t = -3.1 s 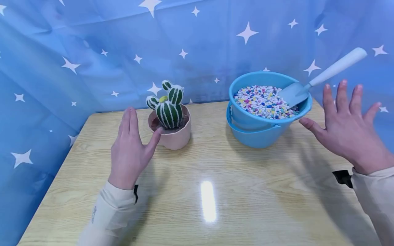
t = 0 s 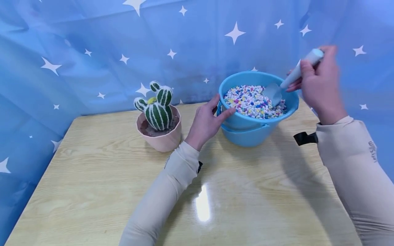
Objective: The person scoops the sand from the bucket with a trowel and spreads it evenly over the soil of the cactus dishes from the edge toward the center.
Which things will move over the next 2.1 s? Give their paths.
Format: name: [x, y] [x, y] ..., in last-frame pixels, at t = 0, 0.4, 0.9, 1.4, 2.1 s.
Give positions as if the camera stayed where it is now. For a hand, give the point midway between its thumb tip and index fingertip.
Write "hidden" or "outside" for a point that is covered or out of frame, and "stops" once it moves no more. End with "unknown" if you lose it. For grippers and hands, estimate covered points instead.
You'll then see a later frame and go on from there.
light blue trowel: [289, 80] [297, 86] [297, 88] [295, 88] [301, 86]
right hand: [312, 55] [330, 68] [331, 70] [330, 70] [339, 72]

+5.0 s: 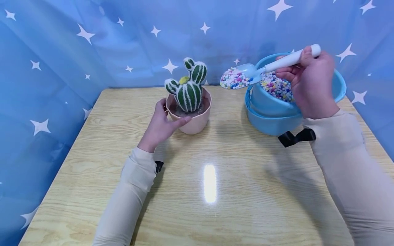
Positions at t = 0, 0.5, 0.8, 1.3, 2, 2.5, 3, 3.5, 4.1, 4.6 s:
light blue trowel: [269, 68] [255, 73] [246, 75] [244, 75] [244, 76] [242, 76] [242, 77] stops
left hand: [183, 107] [184, 106] [186, 107] [185, 107] [188, 109] [189, 109] [190, 110] [186, 107] [188, 108] [189, 110]
right hand: [310, 49] [294, 52] [282, 51] [280, 51] [279, 50] [276, 51] [274, 51] stops

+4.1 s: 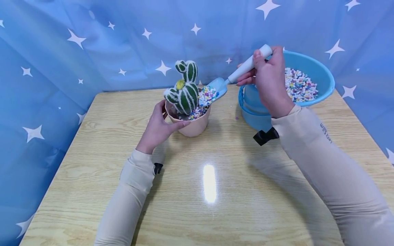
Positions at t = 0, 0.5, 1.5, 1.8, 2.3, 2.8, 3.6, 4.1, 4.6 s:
light blue trowel: [233, 78] [232, 79] [230, 80] [229, 80] [227, 82] [227, 80] [338, 53] [325, 68] [331, 79]
right hand: [262, 51] [261, 50] [258, 50] [255, 51] [248, 53] [249, 49] [376, 17] [367, 31] [386, 55]

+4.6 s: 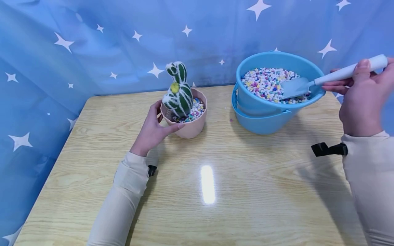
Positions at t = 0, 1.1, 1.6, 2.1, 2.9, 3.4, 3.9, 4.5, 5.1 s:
light blue trowel: [323, 80] [318, 77] [324, 74] [311, 69] [272, 71] [261, 73] [251, 76] [244, 78] [241, 78]
left hand: [177, 110] [176, 110] [178, 111] [178, 111] [177, 111] [180, 113] [182, 112] [184, 114] [185, 115]
right hand: [376, 55] [363, 65] [369, 63] [355, 56] [312, 53] [298, 54] [287, 55] [280, 54] [275, 51]

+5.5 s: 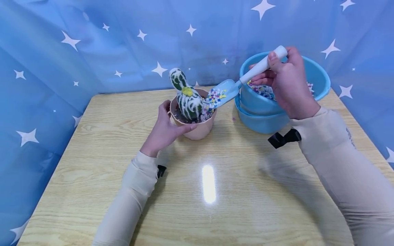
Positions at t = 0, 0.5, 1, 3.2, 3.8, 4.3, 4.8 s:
light blue trowel: [244, 79] [242, 81] [241, 81] [345, 62] [341, 76] hidden hidden
right hand: [278, 52] [274, 53] [271, 53] [375, 25] [385, 49] unknown

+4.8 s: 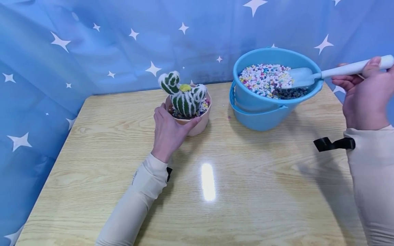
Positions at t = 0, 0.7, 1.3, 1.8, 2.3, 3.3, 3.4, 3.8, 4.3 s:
light blue trowel: hidden [315, 68] [293, 66] [280, 67] [269, 68] [257, 71] [255, 71] [251, 72] [247, 73]

